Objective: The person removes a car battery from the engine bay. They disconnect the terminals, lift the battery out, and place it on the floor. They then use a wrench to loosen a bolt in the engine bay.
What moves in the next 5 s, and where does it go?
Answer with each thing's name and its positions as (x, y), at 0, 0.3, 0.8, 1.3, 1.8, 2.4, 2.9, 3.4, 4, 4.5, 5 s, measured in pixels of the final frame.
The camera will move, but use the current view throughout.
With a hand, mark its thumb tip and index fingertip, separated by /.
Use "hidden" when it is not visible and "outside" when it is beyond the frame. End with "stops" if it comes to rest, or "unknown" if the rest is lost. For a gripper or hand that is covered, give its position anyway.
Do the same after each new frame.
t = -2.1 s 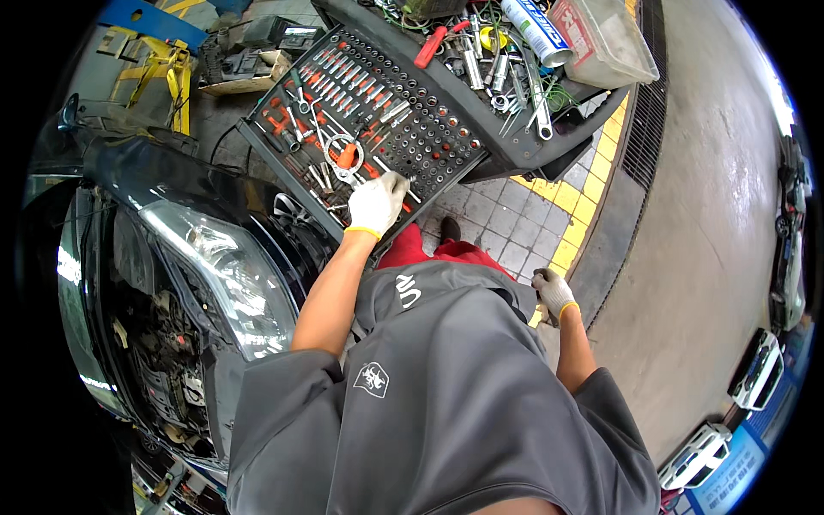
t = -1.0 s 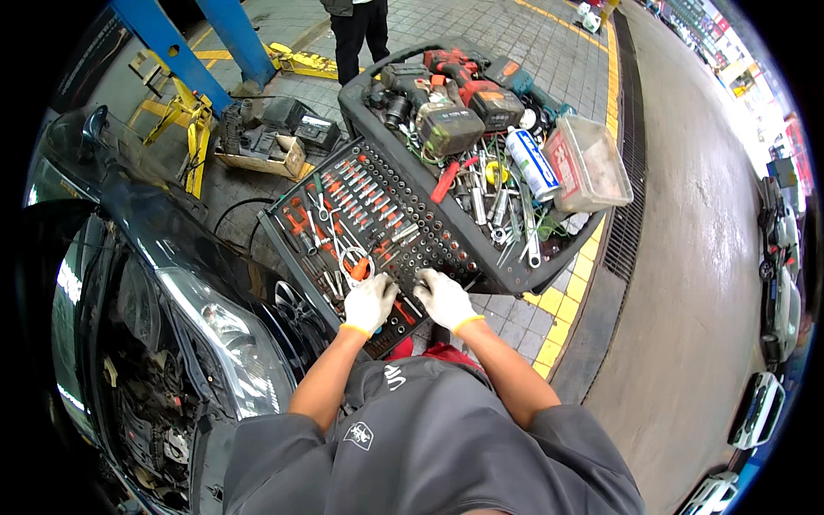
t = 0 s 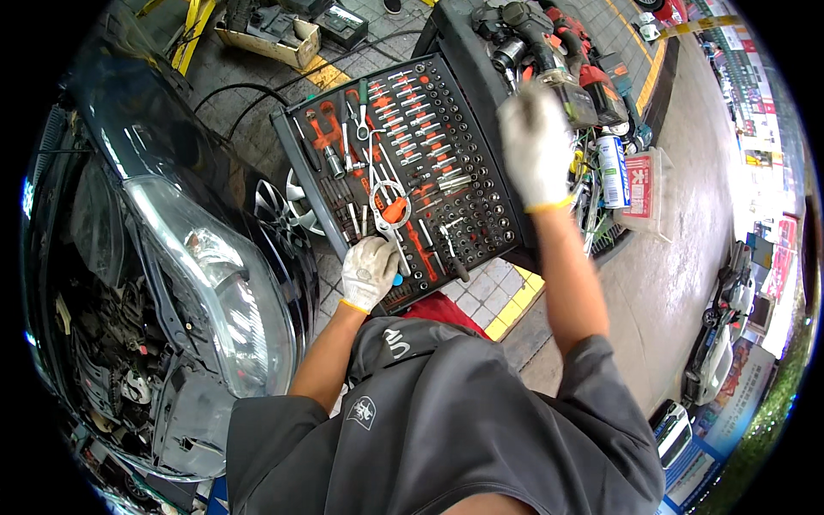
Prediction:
black cordless impact wrench: (551, 62) (555, 61) (547, 51) (549, 55) (590, 49) (704, 180) (620, 359) (587, 380) (568, 398) (556, 407) (552, 397)
tool drawer with small sockets and pliers: (402, 180) (402, 180) (402, 180) (402, 180) (402, 180) (402, 180) (430, 182) (447, 211) (466, 253) (489, 352) (489, 352)
left hand: (395, 255)/(392, 245) (414, 301)/(407, 300) (413, 298)/(407, 296) (415, 294)/(407, 294) (414, 290)/(403, 293) (410, 287)/(404, 287) (408, 283)/(400, 283) (409, 279)/(406, 276) (452, 214)/(450, 215) (470, 176)/(482, 189) (466, 172)/(479, 192)
right hand: (513, 103)/(521, 86) (539, 46)/(563, 42) (534, 44)/(551, 43) (539, 57)/(550, 46) (576, 30)/(597, 28) (732, 154)/(723, 149) (622, 354)/(623, 343) (606, 370)/(597, 352) (569, 390)/(574, 378) (558, 398)/(563, 385) (546, 390)/(555, 376)

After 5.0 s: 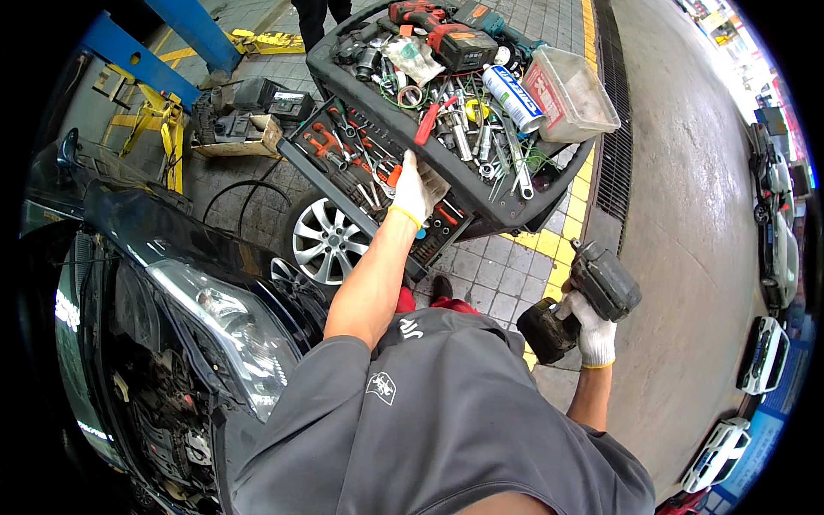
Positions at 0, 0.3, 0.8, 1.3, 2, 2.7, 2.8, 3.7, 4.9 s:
black cordless impact wrench: (582, 300) (573, 294) (565, 300) (558, 287) (536, 267) (542, 279) (546, 281) (550, 279) (530, 293)
tool drawer with large sockets and torque wrench: hidden hidden (385, 162) (371, 181) (353, 199) (359, 197) (361, 198) (362, 196) (349, 203)
left hand: (411, 151)/(431, 162) (419, 150)/(443, 156) (403, 174)/(415, 180) (362, 220)/(373, 222) (318, 265)/(332, 266) (335, 268)/(326, 275) (340, 268)/(328, 276) (347, 246)/(338, 232) (363, 226)/(353, 200)
right hand: (572, 296)/(575, 278) (563, 293)/(562, 277) (550, 299)/(549, 280) (545, 287)/(544, 269) (525, 271)/(520, 255) (526, 287)/(525, 265) (528, 289)/(529, 268) (535, 284)/(537, 264) (516, 301)/(516, 280)

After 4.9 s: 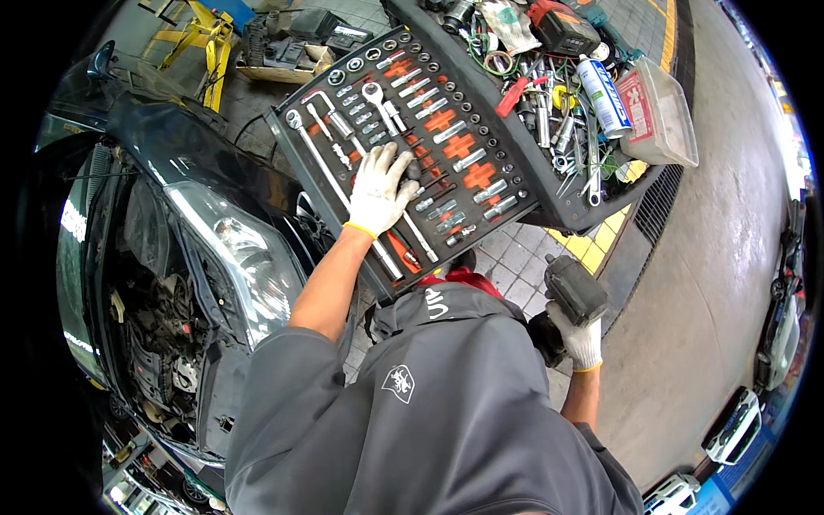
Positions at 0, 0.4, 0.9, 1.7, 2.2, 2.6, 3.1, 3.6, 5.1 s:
black cordless impact wrench: (566, 304) (562, 302) (560, 308) (576, 293) (561, 318) (562, 328) (561, 335) (561, 336) (578, 324)
left hand: (413, 185)/(409, 155) (405, 190)/(400, 160) (461, 145)/(463, 128) (483, 139)/(487, 137) (427, 100)/(424, 90) (405, 74)/(404, 66) (399, 85)/(406, 78) (387, 81)/(394, 75) (407, 87)/(420, 89)
right hand: (551, 308)/(556, 287) (544, 306)/(552, 282) (543, 312)/(554, 290) (561, 291)/(563, 275) (542, 322)/(549, 296) (543, 331)/(555, 307) (543, 335)/(555, 313) (543, 337)/(553, 314) (557, 330)/(566, 308)

